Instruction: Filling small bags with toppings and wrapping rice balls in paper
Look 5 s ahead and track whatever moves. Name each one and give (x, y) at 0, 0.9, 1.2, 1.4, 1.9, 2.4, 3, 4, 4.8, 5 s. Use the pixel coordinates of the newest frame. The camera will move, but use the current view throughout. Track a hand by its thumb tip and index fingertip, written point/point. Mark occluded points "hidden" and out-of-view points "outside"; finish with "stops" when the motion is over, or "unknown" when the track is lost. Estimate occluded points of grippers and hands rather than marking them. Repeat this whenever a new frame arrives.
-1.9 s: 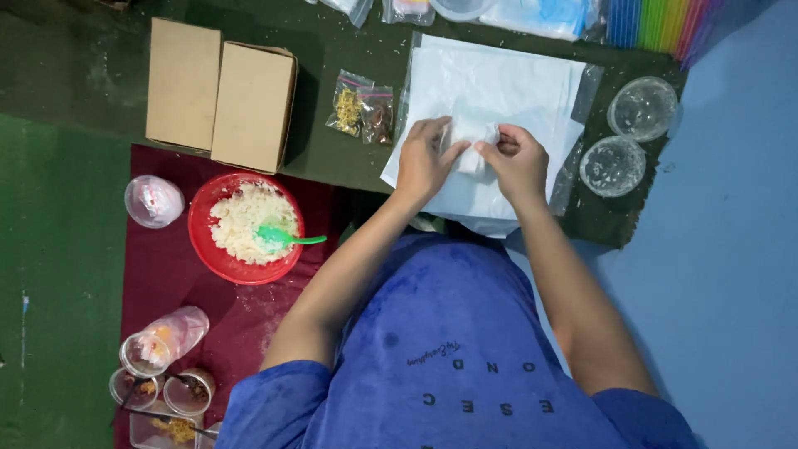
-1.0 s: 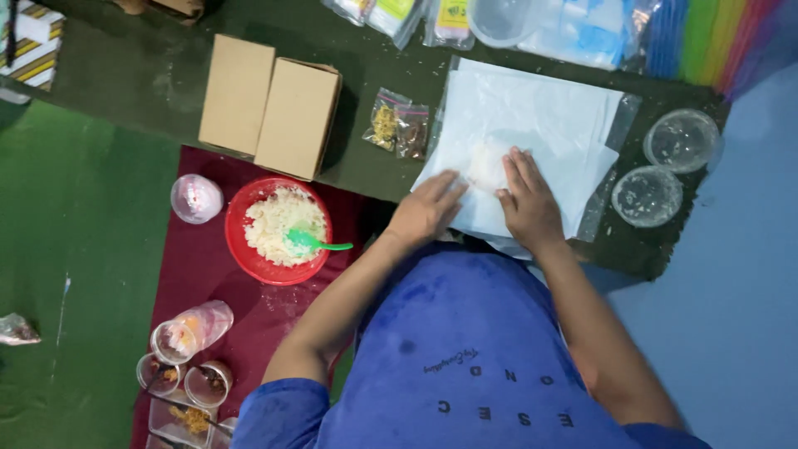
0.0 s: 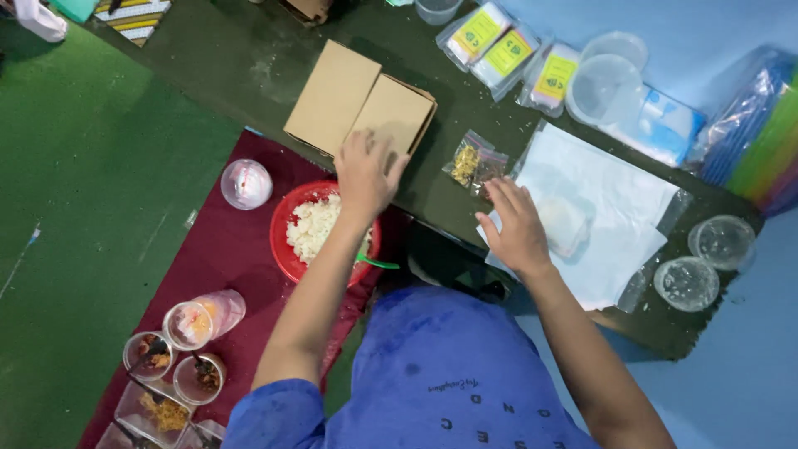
small bag of yellow topping: (468, 160) (468, 160) (469, 150) (465, 151) (539, 205) (523, 197) (515, 196) (484, 199) (492, 161) (493, 160)
small bag of dark brown topping: (490, 175) (490, 175) (493, 182) (495, 188) (501, 202) (507, 218) (499, 220) (515, 231) (497, 229) (493, 228)
brown cardboard food box: hidden outside outside (366, 57) (477, 163) (475, 159) (460, 155) (455, 150) stops
left hand: (407, 159)/(392, 141) outside (325, 28)/(284, 2) (373, 125)/(332, 85) (488, 217)/(455, 187) (486, 213)/(463, 177) (395, 145)/(401, 147) (487, 193)/(478, 189) (492, 169)/(485, 144) (491, 168)/(488, 161)
right hand: (478, 213)/(487, 184) (472, 162)/(514, 150) (450, 157)/(503, 142) (459, 166)/(472, 145) (532, 212)/(550, 195) (513, 202)/(527, 185) (503, 200)/(519, 183) (501, 213)/(520, 199) (481, 238)/(482, 214) (483, 231)/(491, 212)

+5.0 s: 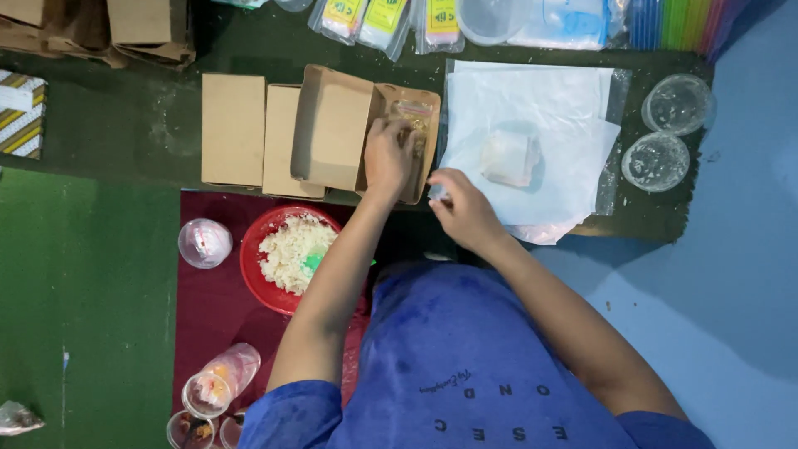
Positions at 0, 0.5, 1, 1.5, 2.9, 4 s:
small bag of dark brown topping: (439, 193) (474, 150) (475, 163) (400, 123) (391, 122) (391, 122)
left hand: (416, 134)/(409, 128) (494, 170)/(477, 144) (475, 169)/(467, 157) (385, 130)/(389, 104) (494, 191)/(494, 163) (494, 186)/(468, 162)
right hand: (429, 201)/(428, 179) (490, 127)/(497, 125) (485, 147)/(501, 135) (423, 212)/(414, 191) (500, 157)/(524, 141) (494, 175)/(512, 142)

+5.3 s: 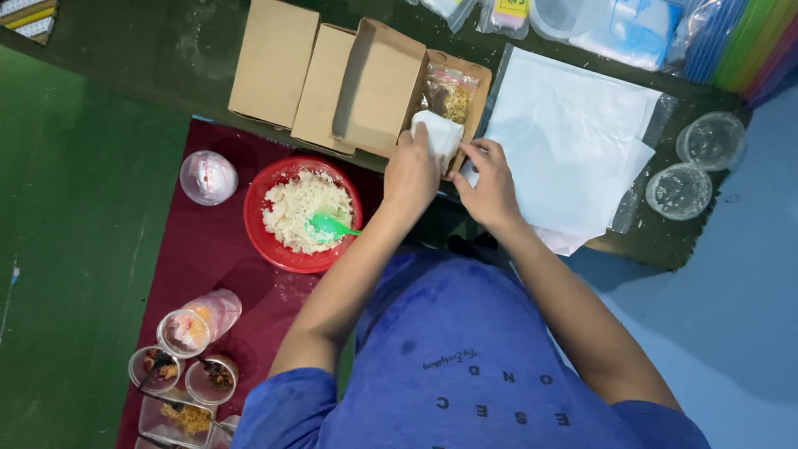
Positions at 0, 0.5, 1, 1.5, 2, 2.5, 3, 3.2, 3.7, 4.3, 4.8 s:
brown cardboard food box: (414, 100) (414, 100) (418, 101) (446, 106) (447, 111) (448, 113) (446, 109) (436, 109) (400, 100) (391, 109) (391, 109)
left hand: (439, 154)/(418, 125) (430, 164)/(429, 138) (365, 148)/(345, 122) (438, 174)/(445, 161) (457, 178)/(461, 170) (454, 174)/(454, 172) (463, 175)/(446, 140) (447, 172)/(430, 136) (411, 158)/(380, 113) (322, 114)/(305, 92) (510, 183)/(506, 146)
right hand: (453, 173)/(462, 144) (440, 183)/(446, 148) (440, 182)/(441, 151) (444, 185)/(465, 152) (455, 189)/(472, 137) (456, 181)/(465, 154) (461, 137)/(480, 93) (454, 141)/(478, 100) (414, 144)/(431, 100) (422, 156)/(432, 110) (535, 204)/(560, 186)

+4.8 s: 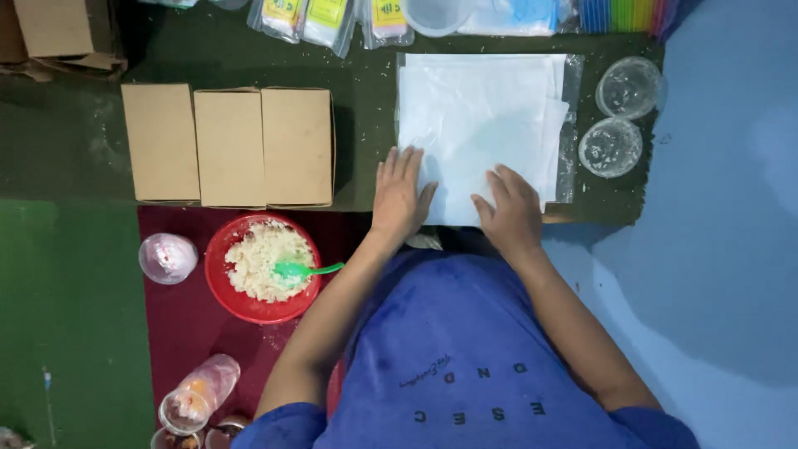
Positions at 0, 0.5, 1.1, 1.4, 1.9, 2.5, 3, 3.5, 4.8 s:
white wrapping paper sheets: (478, 141) (495, 148) (487, 137) (485, 136) (485, 142) (476, 131) stops
left hand: (436, 185)/(421, 151) (427, 164)/(413, 129) (421, 152)/(418, 135) (428, 149)/(418, 132) (431, 161)/(413, 121) (478, 199)/(474, 164) (467, 205)/(442, 157) (466, 167)/(450, 134) (430, 218)/(410, 170)
right hand: (469, 197)/(489, 172) (538, 189)/(572, 166) (544, 165)/(558, 139) (537, 174)/(545, 146) (505, 180)/(526, 148) (497, 179)/(501, 156) (509, 94)/(549, 56) (487, 139)/(505, 99) (464, 174)/(473, 136)

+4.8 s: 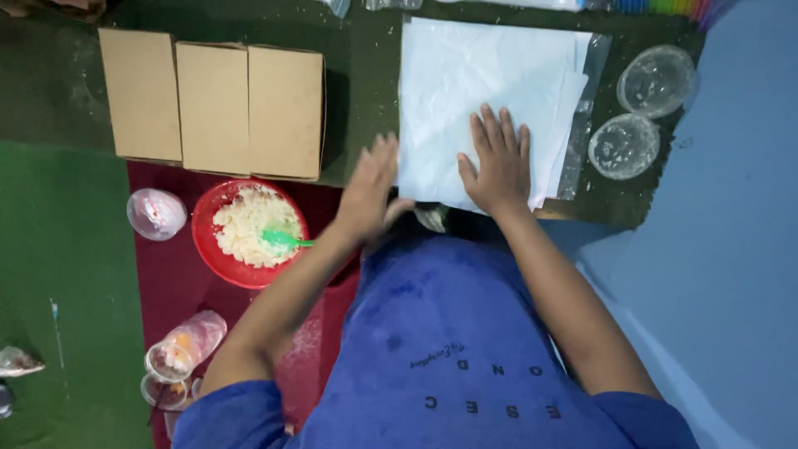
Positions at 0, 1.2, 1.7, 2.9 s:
clear round plastic cup: (623, 146) (627, 144) (517, 167) (251, 308)
left hand: (416, 201)/(400, 147) (467, 216)/(466, 211) (462, 200)/(466, 171) (277, 312)/(222, 314)
right hand: (459, 157)/(472, 116) (583, 152)/(678, 133) (483, 196)/(551, 136) (267, 340)/(209, 308)

